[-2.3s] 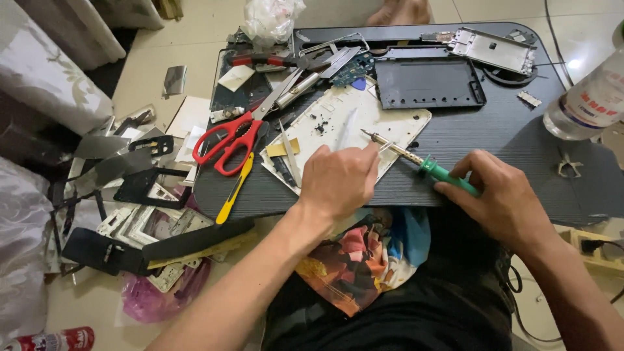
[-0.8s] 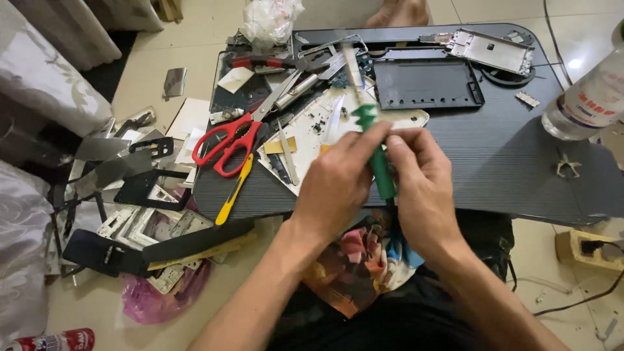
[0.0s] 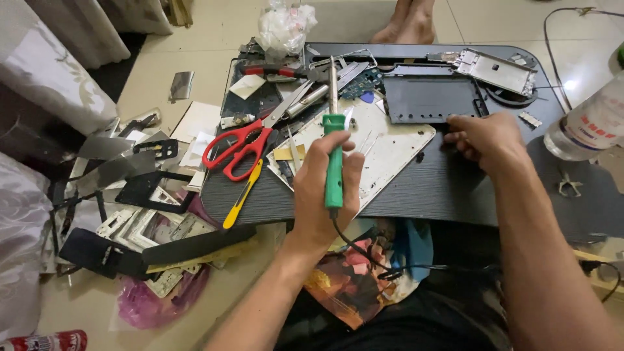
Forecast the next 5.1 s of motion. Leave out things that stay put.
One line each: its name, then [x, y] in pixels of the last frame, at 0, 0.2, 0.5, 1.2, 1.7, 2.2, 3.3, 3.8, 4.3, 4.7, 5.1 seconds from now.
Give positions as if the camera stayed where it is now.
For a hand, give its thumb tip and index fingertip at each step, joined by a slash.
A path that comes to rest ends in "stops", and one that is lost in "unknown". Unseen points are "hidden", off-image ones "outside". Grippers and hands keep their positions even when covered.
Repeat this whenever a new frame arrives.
green soldering iron: [334, 129] [337, 135] [338, 132] [351, 101] [351, 103] [328, 84] [346, 93] [398, 136] [399, 140] stops
black phone back cover with holes: [433, 98] [432, 106] [446, 98] [426, 140] [427, 133] [408, 97] [433, 94] [460, 111] [454, 113] stops
left hand: [360, 156]/[349, 136] [360, 164]/[349, 141] [353, 164]/[349, 136] [385, 130]/[366, 104] [380, 118]/[361, 92] [364, 97]/[337, 77] [395, 101]/[355, 82] [404, 167]/[403, 137] [408, 166]/[405, 149] [403, 168]/[404, 151] [402, 169]/[406, 152]
right hand: [451, 120]/[453, 135] [465, 111]/[460, 124] [482, 110]/[479, 107] [470, 123]/[456, 120] [512, 101]/[456, 105] [454, 134]/[449, 140] [433, 122]/[413, 123] [472, 124]/[471, 132] [469, 125]/[475, 136] [468, 126]/[470, 136] [467, 127]/[464, 136]

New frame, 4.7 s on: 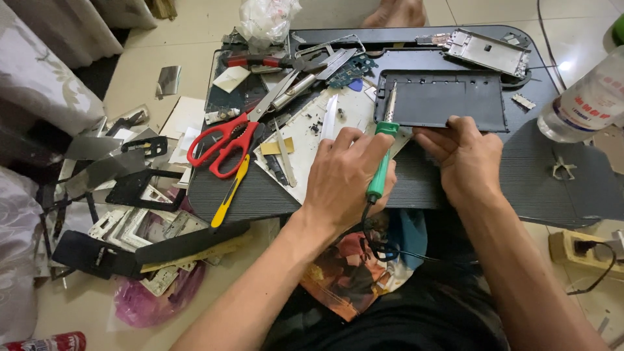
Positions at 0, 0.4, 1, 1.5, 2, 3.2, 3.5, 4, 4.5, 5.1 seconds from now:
green soldering iron: [386, 134] [385, 134] [372, 135] [365, 137] [313, 121] [310, 137] [311, 139] [311, 139] [321, 136] [308, 128]
black phone back cover with holes: [444, 102] [442, 102] [445, 80] [442, 80] [461, 106] [395, 125] [385, 124] [382, 119] [391, 122] [385, 129]
left hand: [390, 161]/[391, 144] [389, 162]/[392, 144] [378, 152]/[369, 141] [362, 142]/[361, 141] [343, 145]/[331, 122] [340, 164]/[329, 144] [338, 164]/[327, 146] [337, 164]/[328, 145] [340, 169]/[340, 137] [328, 158]/[327, 129]
right hand: [456, 114]/[460, 125] [456, 115]/[454, 125] [453, 107]/[449, 107] [453, 106]/[447, 112] [477, 126]/[460, 126] [407, 139]/[407, 151] [415, 140]/[392, 154] [367, 152]/[372, 135] [384, 154]/[383, 149] [379, 161]/[376, 159]

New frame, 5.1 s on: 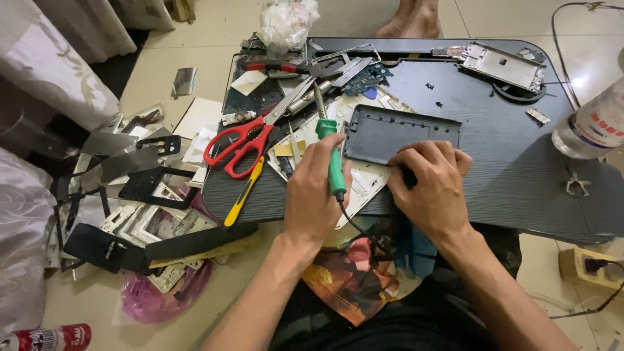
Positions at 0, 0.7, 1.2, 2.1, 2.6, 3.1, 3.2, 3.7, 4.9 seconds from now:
green soldering iron: [328, 132] [332, 137] [335, 139] [328, 139] [328, 138] [332, 138] [333, 138] [334, 139] [321, 143]
black phone back cover with holes: [402, 137] [390, 153] stops
dark grey plastic sheet: [599, 197] [599, 197] [594, 198] [387, 131] [391, 139] [390, 144] [392, 147] [389, 151] [393, 155]
left hand: [346, 162]/[346, 134] [354, 168]/[348, 146] [355, 171]/[348, 148] [350, 164]/[344, 142] [350, 162]/[343, 141] [351, 161]/[346, 143] [350, 161]/[347, 143] [350, 160]/[349, 142] [324, 150]/[321, 130]
right hand: [393, 167]/[391, 165] [472, 165]/[477, 164] [597, 203]/[591, 214] [403, 132]/[411, 117] [412, 136]/[406, 127] [414, 137]/[413, 111] [417, 138]/[416, 119] [400, 135]/[418, 135] [399, 137]/[413, 148]

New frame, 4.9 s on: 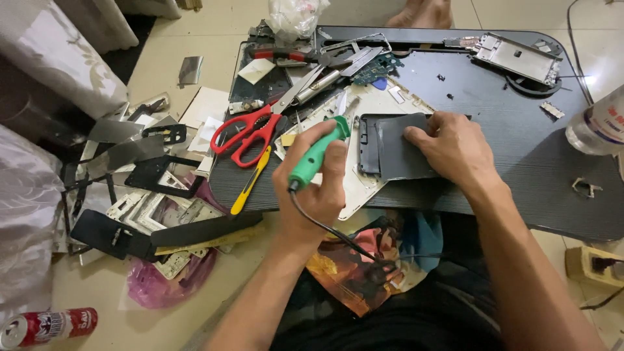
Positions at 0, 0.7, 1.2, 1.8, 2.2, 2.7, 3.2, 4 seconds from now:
green soldering iron: [334, 132] [335, 166] [338, 166] [339, 167] [339, 166] [345, 162] [339, 152] [334, 155]
left hand: [339, 139]/[335, 119] [328, 147]/[334, 163] [334, 147]/[339, 168] [333, 145]/[337, 164] [333, 145]/[337, 163] [345, 147]/[343, 158] [355, 131]/[348, 157] [344, 134]/[343, 155]

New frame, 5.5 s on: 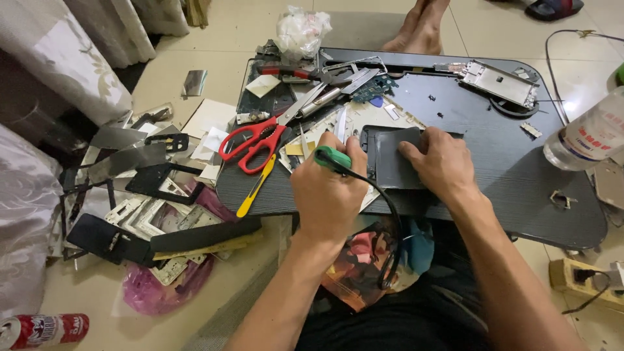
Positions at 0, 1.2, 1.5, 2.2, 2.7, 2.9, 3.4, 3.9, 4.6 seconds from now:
green soldering iron: [341, 161] [313, 158] [321, 161] [336, 165] [336, 165] [336, 165] [336, 164] [336, 163] [364, 163]
black phone back cover with holes: [411, 157] [410, 149] [416, 152] [425, 153] stops
dark grey plastic sheet: [402, 158] [424, 153] [430, 156] stops
left hand: [353, 138]/[352, 166] [302, 135]/[308, 161] [309, 136]/[311, 163] [329, 143]/[327, 167] [329, 142]/[326, 166] [328, 142]/[325, 166] [329, 140]/[328, 165] [328, 136]/[329, 162] [370, 137]/[364, 164]
right hand: [405, 147]/[422, 154] [435, 140]/[449, 147] [437, 144]/[453, 150] [439, 141]/[451, 156] [437, 143]/[452, 158] stops

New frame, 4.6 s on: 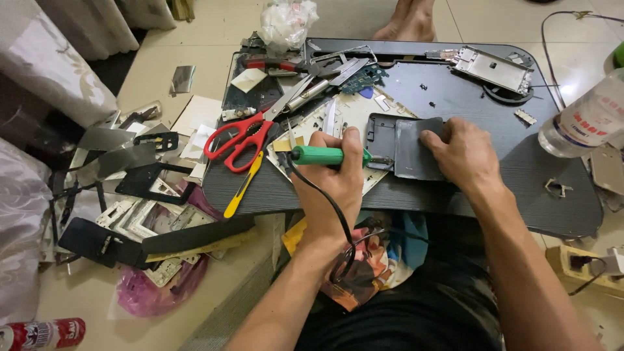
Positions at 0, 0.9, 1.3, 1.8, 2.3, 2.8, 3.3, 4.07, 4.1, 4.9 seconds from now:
green soldering iron: [351, 156] [350, 156] [352, 157] [355, 146] [370, 135] [366, 136] [358, 139] [350, 160] stops
left hand: [357, 129]/[352, 157] [354, 129]/[349, 157] [356, 130]/[350, 157] [371, 124]/[363, 153] [382, 118]/[375, 138] [379, 121]/[372, 142] [371, 121]/[367, 148] [365, 127]/[354, 159] stops

